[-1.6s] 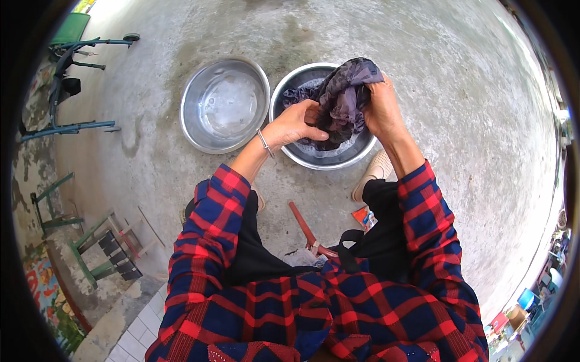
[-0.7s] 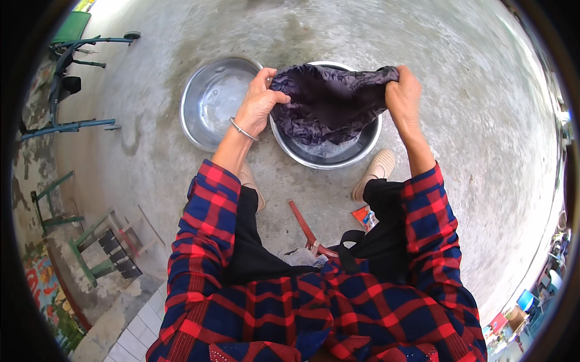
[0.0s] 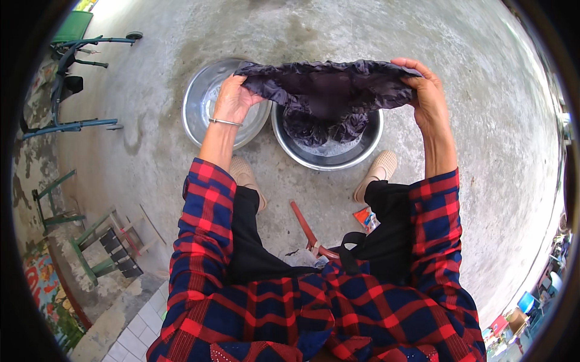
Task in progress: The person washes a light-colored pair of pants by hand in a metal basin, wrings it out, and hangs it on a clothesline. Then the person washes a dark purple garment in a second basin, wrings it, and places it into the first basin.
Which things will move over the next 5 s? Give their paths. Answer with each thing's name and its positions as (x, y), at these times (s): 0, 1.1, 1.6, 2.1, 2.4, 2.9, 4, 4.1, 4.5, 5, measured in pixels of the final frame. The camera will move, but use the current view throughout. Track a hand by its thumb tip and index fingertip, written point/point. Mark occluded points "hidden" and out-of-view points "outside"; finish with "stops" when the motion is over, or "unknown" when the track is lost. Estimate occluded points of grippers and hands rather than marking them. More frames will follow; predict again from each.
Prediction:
dark purple patterned garment: (328, 95) (325, 87) (316, 97) (322, 98) (317, 97) (322, 105) (309, 102) (335, 117) (334, 115) (335, 111)
left hand: (247, 71)/(256, 65) (260, 67)/(263, 64) (250, 62)/(271, 47) (314, 74)/(329, 85) (305, 67)/(323, 81) (317, 78)/(324, 87) (315, 78)/(335, 88) (324, 80)/(339, 89) (325, 82)/(337, 87) (315, 71)/(335, 76)
right hand: (405, 79)/(395, 61) (396, 85)/(389, 67) (364, 83)/(358, 73) (311, 101)/(331, 88) (314, 98)/(331, 84) (318, 94)/(333, 89) (315, 98)/(325, 91) (335, 78)/(346, 81) (334, 74)/(349, 76) (343, 66)/(348, 62)

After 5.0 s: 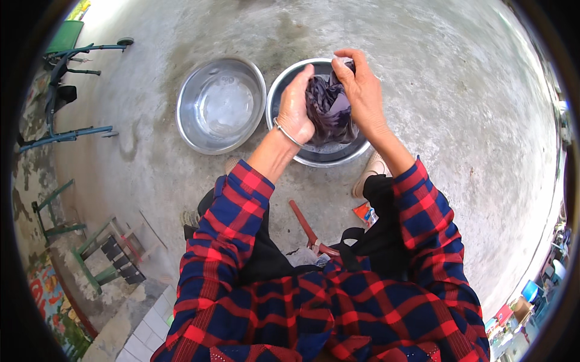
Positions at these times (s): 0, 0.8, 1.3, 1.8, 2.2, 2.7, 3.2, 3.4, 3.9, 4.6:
dark purple patterned garment: (328, 107) (349, 79) (317, 89) (330, 100) (339, 87) (306, 125) (318, 104) (340, 107) (321, 87) (316, 101)
left hand: (306, 68)/(327, 72) (309, 56)/(337, 72) (313, 73)/(327, 78) (320, 84)/(335, 86) (285, 66)/(304, 99) (302, 73)/(318, 76) (350, 140)/(344, 127) (312, 86)/(332, 98) (312, 76)/(324, 80) (325, 84)/(332, 88)
right hand: (334, 61)/(339, 57) (384, 52)/(379, 32) (307, 100)/(323, 80) (326, 69)/(344, 64) (366, 42)/(351, 41) (352, 142)/(331, 133) (341, 95)/(338, 92) (348, 89)/(340, 75) (310, 131)/(313, 109) (333, 86)/(342, 96)

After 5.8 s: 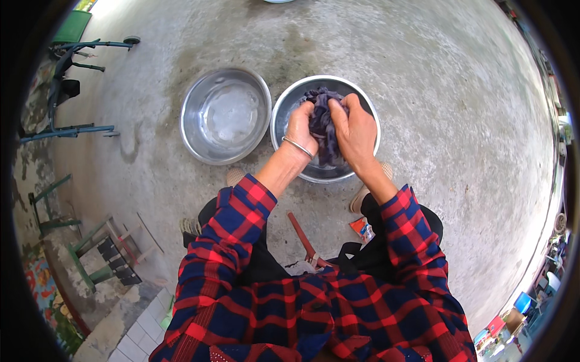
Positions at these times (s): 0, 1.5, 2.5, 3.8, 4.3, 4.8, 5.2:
dark purple patterned garment: (323, 122) (328, 124) (324, 118) (339, 107) (337, 119) (333, 107) (341, 103)
left hand: (312, 98)/(325, 99) (301, 105)/(297, 102) (278, 93)/(280, 91) (341, 138)/(327, 59) (343, 133)/(352, 94) (327, 119)/(334, 82) (320, 113)/(324, 78)
right hand: (327, 107)/(336, 114) (338, 134)/(358, 127) (323, 158)/(311, 144) (356, 106)/(335, 48) (343, 153)/(344, 87) (349, 119)/(348, 112) (375, 105)/(376, 95)

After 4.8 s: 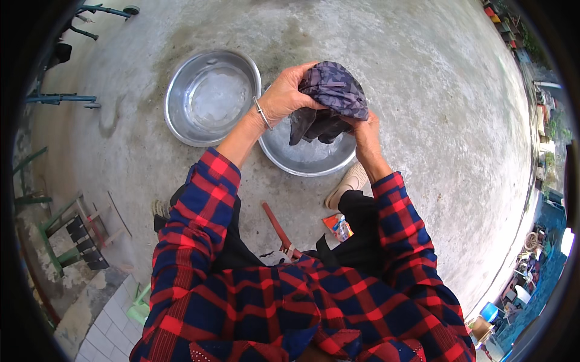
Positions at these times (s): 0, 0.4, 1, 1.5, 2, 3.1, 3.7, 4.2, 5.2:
dark purple patterned garment: (330, 100) (338, 97) (339, 85) (327, 91) (312, 89) (316, 100) (319, 125) (319, 116) (324, 109)
left hand: (326, 109)/(338, 76) (318, 103)/(327, 71) (306, 142)/(294, 86) (283, 80)/(292, 73) (309, 96)/(303, 76) (251, 64)/(294, 56) (328, 90)/(331, 86) (320, 81)/(308, 78) (262, 49)/(325, 60)
right hand: (342, 113)/(342, 107) (369, 103)/(372, 94) (375, 76)/(380, 57) (375, 105)/(369, 91) (360, 90)/(335, 100) (354, 120)/(343, 116) (322, 127)/(320, 119) (338, 114)/(322, 108) (346, 116)/(312, 117)

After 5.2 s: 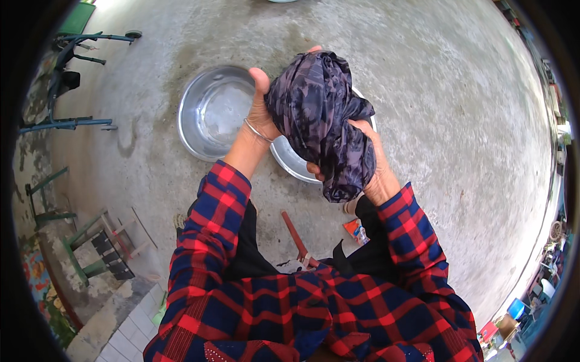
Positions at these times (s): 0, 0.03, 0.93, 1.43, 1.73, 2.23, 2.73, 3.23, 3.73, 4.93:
dark purple patterned garment: (322, 119) (322, 122) (324, 140) (314, 104) (331, 105) (316, 142) (319, 147) (318, 148) (316, 163) (218, 104)
smaller metal basin with soapy water: (322, 130) (322, 130) (322, 130) (322, 130) (322, 130) (322, 130) (322, 130) (322, 130) (322, 130) (342, 129)
left hand: (250, 67)/(318, 67) (252, 67)/(317, 69) (332, 109)/(326, 96) (287, 68)/(285, 66) (290, 70)/(329, 83) (329, 119)/(334, 125) (336, 132)/(330, 137) (340, 122)/(345, 128) (341, 144)/(341, 151) (187, 95)/(175, 97)
right hand: (346, 124)/(313, 128) (344, 125)/(312, 130) (307, 151)/(308, 139) (347, 99)/(341, 94) (343, 104)/(357, 86) (303, 176)/(306, 163) (299, 182)/(303, 173) (298, 174)/(300, 163) (300, 184)/(302, 177) (356, 184)/(355, 179)

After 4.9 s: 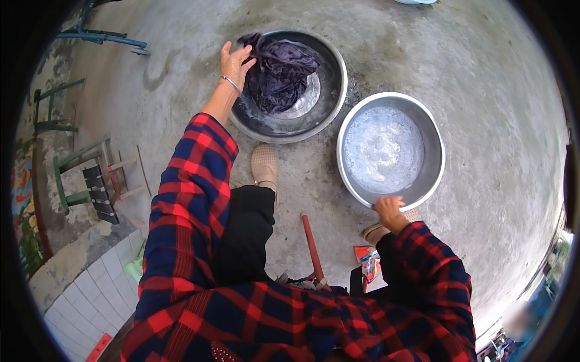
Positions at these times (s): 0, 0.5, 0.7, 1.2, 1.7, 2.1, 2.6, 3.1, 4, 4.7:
dark purple patterned garment: (278, 72) (277, 66) (270, 68) (261, 42) (279, 86) (282, 88) (249, 88) (273, 78) (254, 80) (276, 75)
smaller metal basin with soapy water: (391, 152) (408, 160) (406, 159) (403, 151) stops
left hand: (251, 50)/(233, 45) (296, 110)/(306, 93) (290, 97)/(295, 93) (211, 45)/(197, 44) (239, 90)/(243, 75) (280, 103)/(274, 81) (236, 77)/(262, 77) (243, 60)/(262, 56) (237, 68)/(262, 69) (247, 60)/(261, 59)
right hand: (384, 215)/(385, 209) (434, 190)/(438, 186) (436, 185)/(436, 179) (325, 102)/(326, 62) (315, 89)/(324, 63) (312, 115)/(295, 87) (240, 101)/(233, 85) (271, 55)/(275, 42) (252, 99)/(253, 85) (292, 45)/(304, 50)

